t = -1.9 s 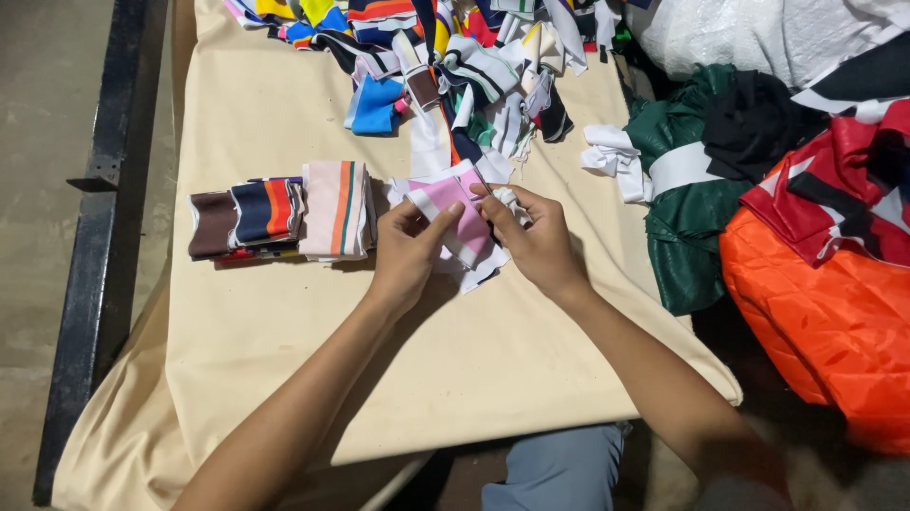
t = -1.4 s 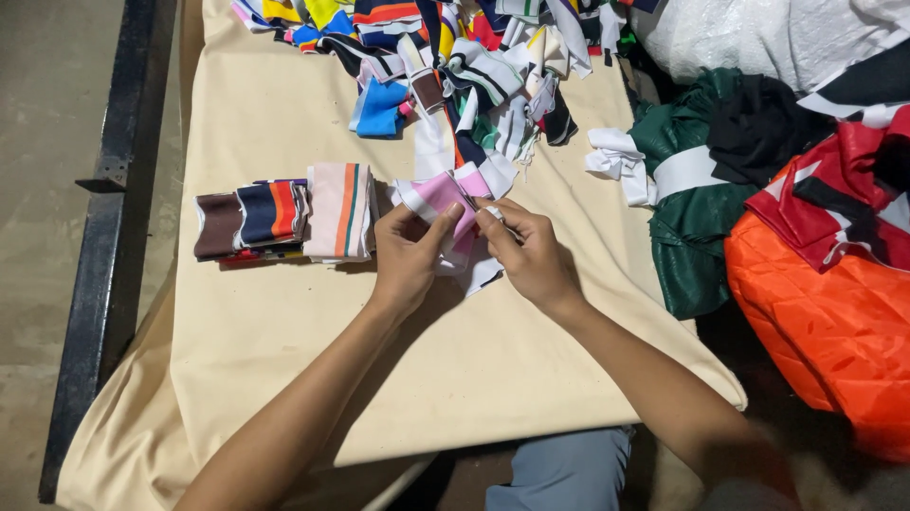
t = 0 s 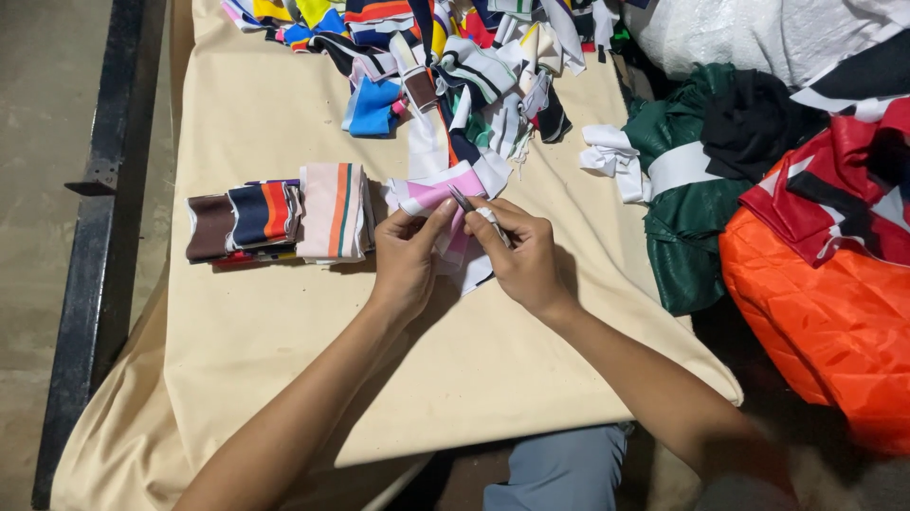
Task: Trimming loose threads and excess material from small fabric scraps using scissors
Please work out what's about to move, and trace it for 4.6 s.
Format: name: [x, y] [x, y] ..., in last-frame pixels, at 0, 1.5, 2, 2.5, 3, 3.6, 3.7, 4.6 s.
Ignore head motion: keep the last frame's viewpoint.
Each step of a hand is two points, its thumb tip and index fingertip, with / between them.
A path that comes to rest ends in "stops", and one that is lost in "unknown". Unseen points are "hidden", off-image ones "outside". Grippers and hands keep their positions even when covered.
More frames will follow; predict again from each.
small scissors with cloth-wrapped handle: [479, 212] [477, 214] [477, 213] [478, 212] [486, 202] [497, 208] stops

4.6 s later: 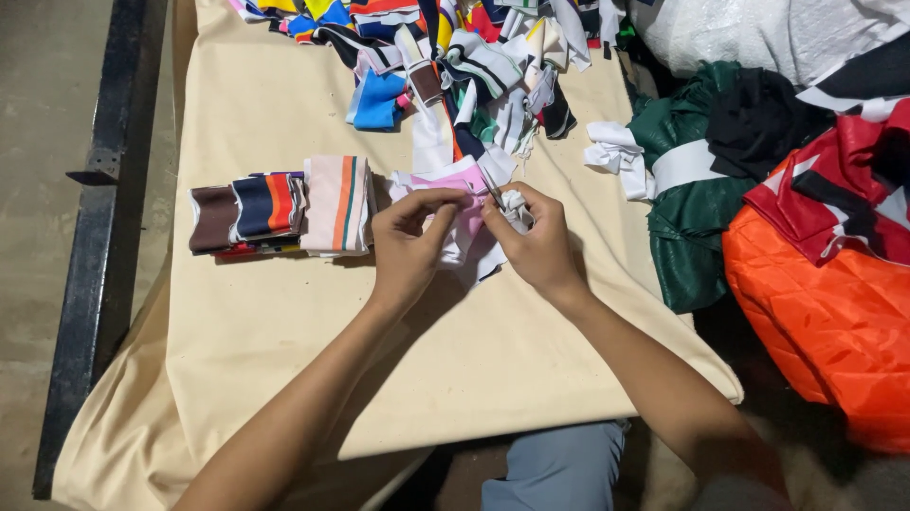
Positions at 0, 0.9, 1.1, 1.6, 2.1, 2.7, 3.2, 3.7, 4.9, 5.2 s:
left hand: [463, 204]/[466, 191] [465, 201]/[449, 170] [468, 202]/[453, 171] [471, 203]/[454, 170] [470, 204]/[453, 170] [474, 209]/[455, 171] [473, 211]/[453, 171] [475, 214]/[458, 174] [479, 215]/[459, 169] [481, 218]/[460, 169]
right hand: [479, 207]/[479, 209] [486, 209]/[473, 190] stops

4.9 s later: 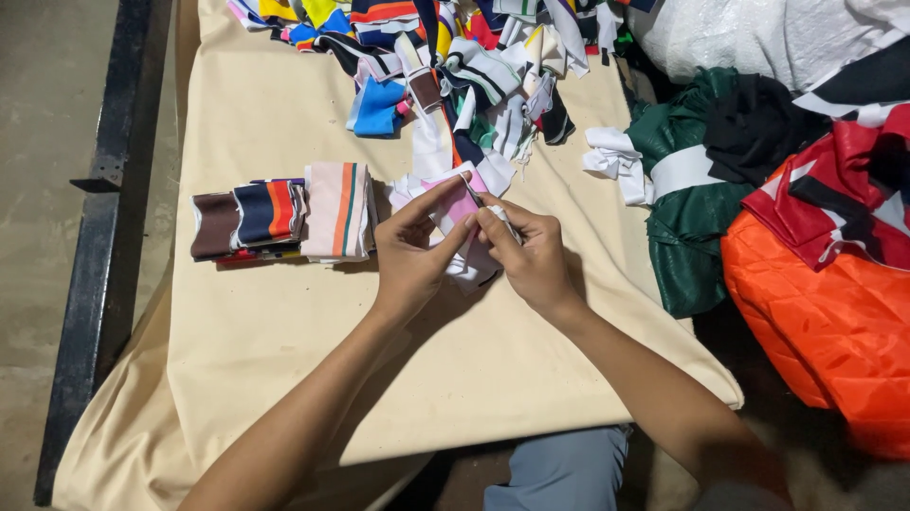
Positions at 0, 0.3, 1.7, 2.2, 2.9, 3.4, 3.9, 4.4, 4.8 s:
right hand: [485, 216]/[479, 199] [486, 217]/[478, 200] [484, 214]/[475, 196] [484, 215]/[477, 197] [485, 216]/[476, 200] [485, 215]/[478, 199] [485, 213]/[476, 196] [483, 208]/[472, 201] [486, 209]/[473, 222]

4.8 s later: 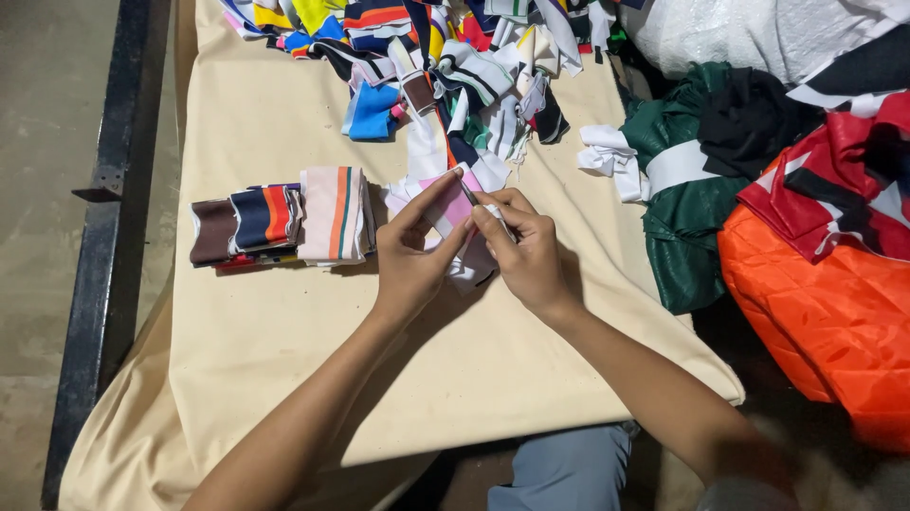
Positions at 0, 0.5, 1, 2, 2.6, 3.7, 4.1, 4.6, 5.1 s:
left hand: [477, 222]/[452, 169] [477, 223]/[453, 168] [479, 226]/[452, 170] [481, 230]/[454, 169] [481, 230]/[452, 167] [483, 232]/[454, 165] [461, 209]/[444, 166] stops
right hand: [479, 209]/[466, 222] [479, 209]/[466, 212] [480, 208]/[466, 218] [481, 206]/[469, 200] stops

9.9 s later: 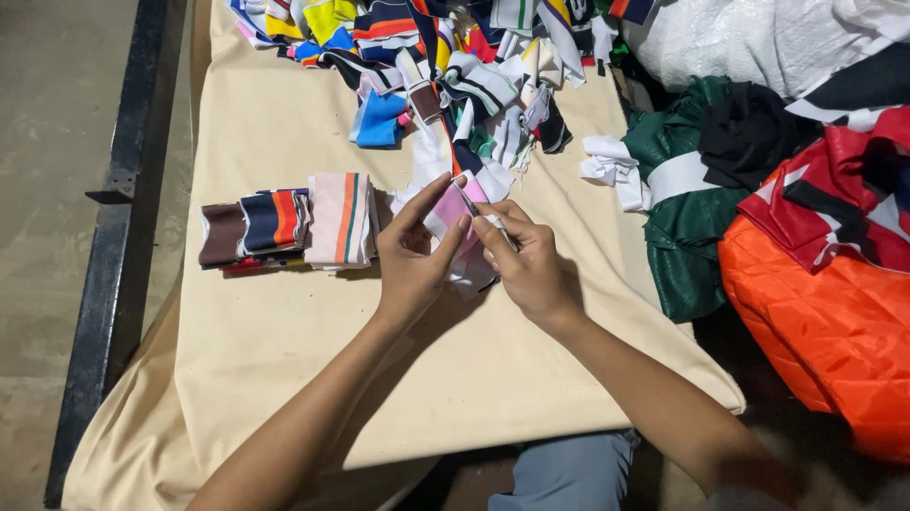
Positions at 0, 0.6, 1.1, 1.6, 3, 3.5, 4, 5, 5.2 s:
small scissors with cloth-wrapped handle: [483, 217] [484, 218] [485, 217] [485, 219] [503, 213] [514, 198] [504, 205] stops
left hand: [466, 222]/[444, 172] [467, 223]/[445, 173] [470, 224]/[448, 173] [471, 225]/[449, 173] [459, 215]/[444, 173] [472, 215]/[476, 193] [453, 207]/[444, 180] [468, 221]/[477, 201] [464, 216]/[469, 193]
right hand: [477, 222]/[470, 203] [478, 222]/[472, 203] [480, 222]/[472, 203] [479, 221]/[470, 206] [474, 216]/[476, 209] [491, 205]/[488, 205] [481, 216]/[481, 220] [481, 206]/[482, 196] [484, 197]/[476, 192]

